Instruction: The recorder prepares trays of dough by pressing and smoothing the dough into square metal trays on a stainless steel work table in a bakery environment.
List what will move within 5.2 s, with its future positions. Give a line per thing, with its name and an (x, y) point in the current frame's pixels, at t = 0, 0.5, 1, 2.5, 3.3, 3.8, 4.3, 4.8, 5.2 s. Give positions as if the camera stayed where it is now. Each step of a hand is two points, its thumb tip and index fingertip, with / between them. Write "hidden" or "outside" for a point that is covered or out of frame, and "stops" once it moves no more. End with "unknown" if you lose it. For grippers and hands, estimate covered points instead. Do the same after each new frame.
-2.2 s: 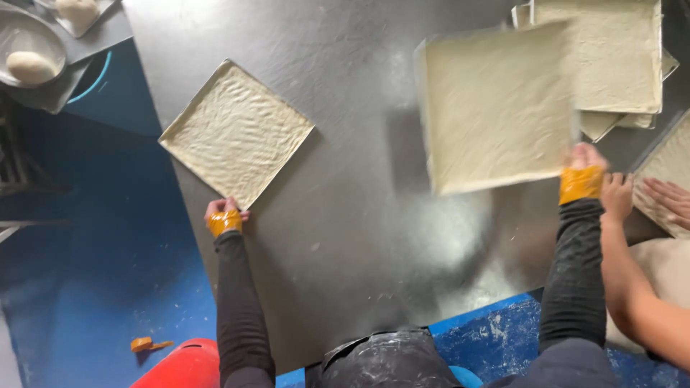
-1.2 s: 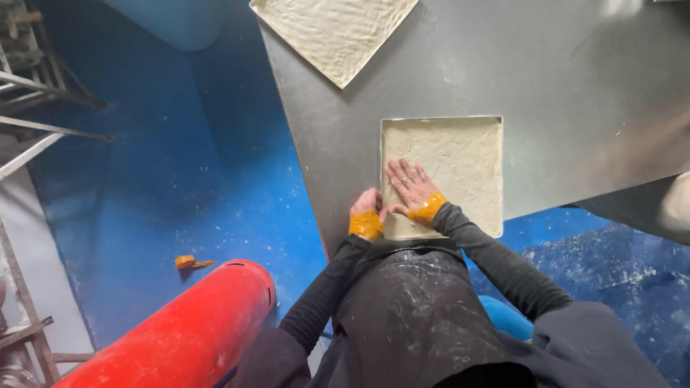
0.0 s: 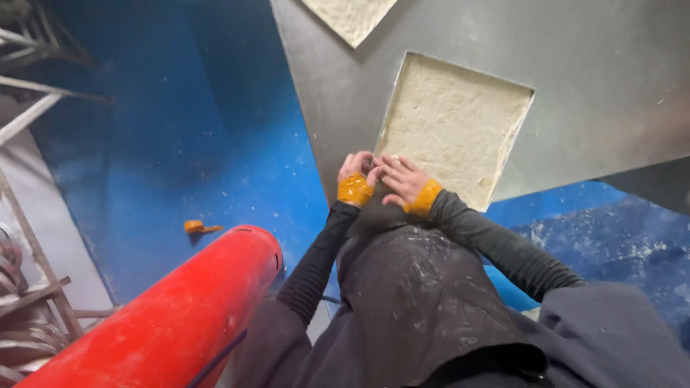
square metal tray of dough: (349, 6) (349, 6) (349, 6) (349, 6) (349, 6) (349, 6) (349, 6) (349, 6) outside
square metal tray of dough: (453, 131) (454, 127) (453, 105) (439, 103) (441, 99) (438, 100) (436, 92) (435, 99) (443, 104)
left hand: (376, 166)/(366, 156) (380, 170)/(372, 166) (406, 189)/(400, 184) (376, 167)/(369, 148) (362, 137)/(356, 132) (363, 144)/(356, 138) (364, 144)/(357, 138) (331, 91)/(328, 98) (316, 11)/(307, 16)
right hand: (385, 203)/(378, 169) (384, 157)/(387, 125) (370, 114)/(377, 78) (365, 104)/(379, 67) (367, 176)/(364, 146) (368, 138)/(370, 104) (389, 111)/(411, 63) (476, 95)/(486, 71) (505, 128)/(512, 127)

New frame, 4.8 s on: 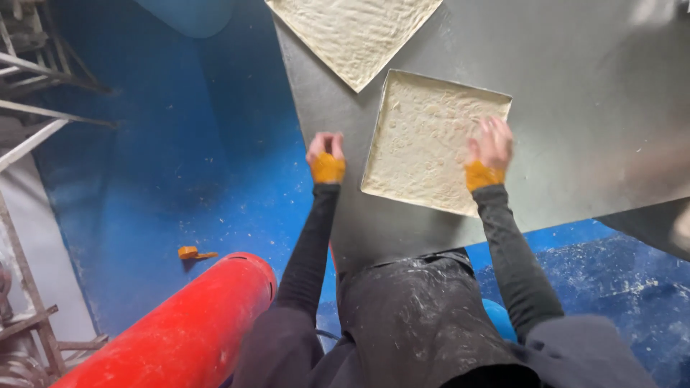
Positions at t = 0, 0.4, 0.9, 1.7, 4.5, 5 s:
square metal tray of dough: (354, 16) (357, 4) (312, 59) (323, 119) hidden hidden
square metal tray of dough: (434, 143) (441, 147) (497, 200) (601, 259) outside outside
left hand: (337, 133)/(334, 139) (324, 60)/(316, 63) (252, 92)/(250, 88) (262, 167)/(259, 155) unknown
right hand: (472, 141)/(481, 120) (499, 171)/(506, 171) (545, 237)/(551, 239) (601, 338)/(593, 328) outside outside

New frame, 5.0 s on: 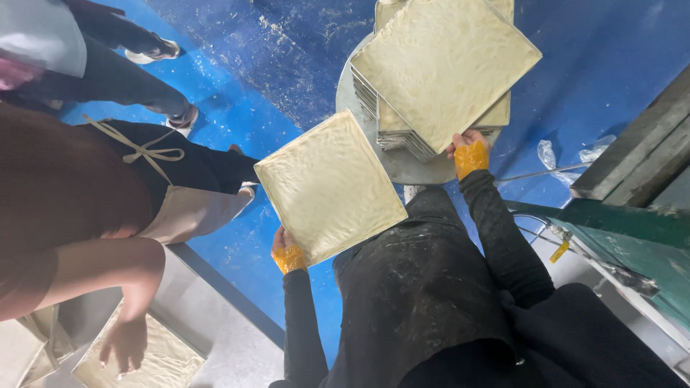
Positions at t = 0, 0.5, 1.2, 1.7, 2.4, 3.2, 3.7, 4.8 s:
square metal tray of dough: hidden (336, 182) (450, 66) (450, 59) (451, 56) (442, 72) stops
right hand: (456, 134)/(458, 134) (455, 147)/(460, 144) (522, 99)/(514, 97) (521, 82)/(518, 79) (525, 109)/(522, 112) (541, 84)/(546, 77) (418, 192)/(415, 184) (192, 381)/(192, 375)

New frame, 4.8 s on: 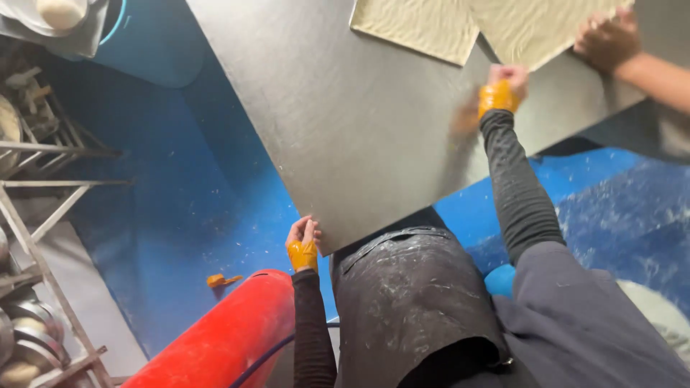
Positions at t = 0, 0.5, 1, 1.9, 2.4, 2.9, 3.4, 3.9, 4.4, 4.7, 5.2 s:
square metal tray of dough: (539, 13) outside (519, 94) (508, 223) (514, 208) (566, 241) outside outside outside outside outside
square metal tray of dough: (416, 16) (416, 16) (416, 16) outside (301, 110) (289, 119) (438, 146) (555, 260) (566, 270) (573, 257) (581, 245)
left hand: (310, 222)/(310, 217) (355, 188)/(353, 184) (388, 162)/(385, 159) (384, 41)/(375, 51) (246, 125)/(241, 127) (232, 131)/(235, 130) (398, 113)/(399, 117) (558, 215)/(549, 217) (585, 228)/(575, 229) (601, 209)/(589, 211) (616, 193)/(607, 193)
right hand: (496, 72)/(504, 77) (539, 55)/(556, 53) (559, 150)/(567, 140) (521, 289)/(521, 283) (531, 274)/(528, 269) (566, 318)/(566, 310) outside outside outside outside outside

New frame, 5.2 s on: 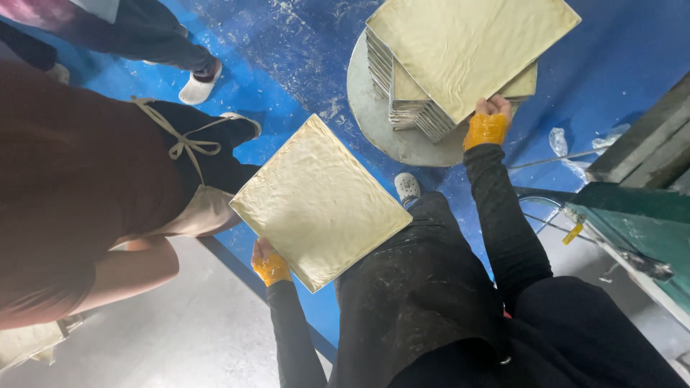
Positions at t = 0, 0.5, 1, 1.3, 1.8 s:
square metal tray of dough: (320, 203) (330, 197) (336, 193) (361, 173) (453, 73)
left hand: (261, 239)/(266, 233) (268, 228)/(277, 223) (273, 222)/(282, 217) (292, 195)/(298, 192) (369, 69)/(369, 64)
right hand: (482, 100)/(490, 94) (479, 100)/(491, 102) (478, 103)/(489, 106) (468, 140)/(461, 131) (540, 84)/(533, 80)

